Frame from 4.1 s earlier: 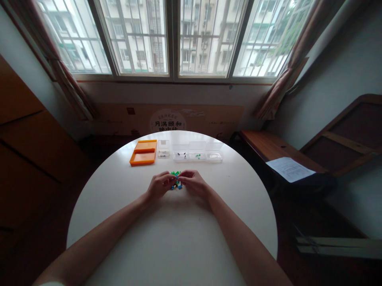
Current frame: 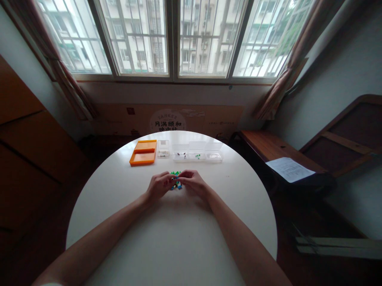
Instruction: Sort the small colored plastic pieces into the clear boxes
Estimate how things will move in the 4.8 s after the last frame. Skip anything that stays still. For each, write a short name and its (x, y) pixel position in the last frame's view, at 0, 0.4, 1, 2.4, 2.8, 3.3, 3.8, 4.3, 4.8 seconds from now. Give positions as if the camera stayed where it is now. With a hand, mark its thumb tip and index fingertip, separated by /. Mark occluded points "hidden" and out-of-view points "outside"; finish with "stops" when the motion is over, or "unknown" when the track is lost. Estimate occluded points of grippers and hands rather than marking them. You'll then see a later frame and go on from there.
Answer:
small blue plastic piece: (177, 178) (177, 179) (177, 179) (177, 178) (193, 164) (214, 156) (212, 156) stops
left hand: (175, 181)/(177, 178) (175, 181)/(176, 179) (175, 181)/(176, 180) (175, 181)/(176, 180) (172, 177)/(175, 173) (171, 177)/(175, 174) (167, 172)/(171, 175) (162, 169)/(166, 180) (162, 172)/(163, 184)
right hand: (180, 179)/(178, 178) (180, 179)/(178, 178) (179, 180)/(177, 178) (178, 179)/(177, 178) (194, 164)/(194, 163) (214, 153)/(216, 152) (205, 157)/(199, 163) (202, 164)/(196, 168) (186, 180)/(183, 178)

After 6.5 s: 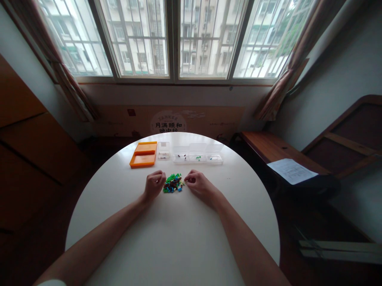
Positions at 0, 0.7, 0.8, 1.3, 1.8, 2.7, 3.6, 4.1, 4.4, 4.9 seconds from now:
small dark red plastic piece: hidden hidden hidden hidden hidden (169, 180) (178, 178) (175, 177) stops
left hand: (165, 174)/(164, 186) (166, 174)/(165, 187) (167, 175)/(165, 187) (168, 176)/(165, 188) (168, 176)/(166, 188) (170, 177)/(167, 186) (178, 179)/(180, 179) (177, 177)/(177, 178) stops
right hand: (187, 183)/(184, 183) (190, 175)/(190, 173) (191, 173)/(191, 171) (192, 173)/(192, 170) (192, 173)/(191, 170) (191, 173)/(190, 170) (179, 180)/(178, 178) (186, 171)/(185, 170) (192, 168)/(190, 168) (192, 168)/(190, 168)

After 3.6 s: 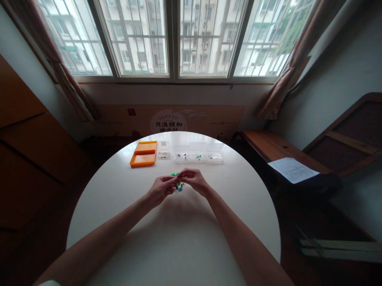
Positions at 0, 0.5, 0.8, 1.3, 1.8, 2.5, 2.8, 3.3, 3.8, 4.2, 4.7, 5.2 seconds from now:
right hand: (179, 180)/(178, 177) (186, 170)/(185, 170) (192, 167)/(190, 168) stops

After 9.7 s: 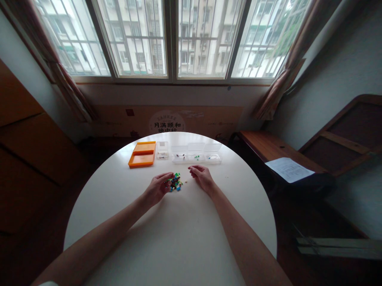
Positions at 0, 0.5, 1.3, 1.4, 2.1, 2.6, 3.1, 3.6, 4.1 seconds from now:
right hand: (191, 168)/(189, 169) (191, 168)/(189, 168) (191, 168)/(189, 169) (191, 168)/(189, 169) (191, 168)/(189, 168) (191, 168)/(189, 168) (184, 168)/(183, 167) (175, 177)/(175, 174) (175, 177)/(175, 176)

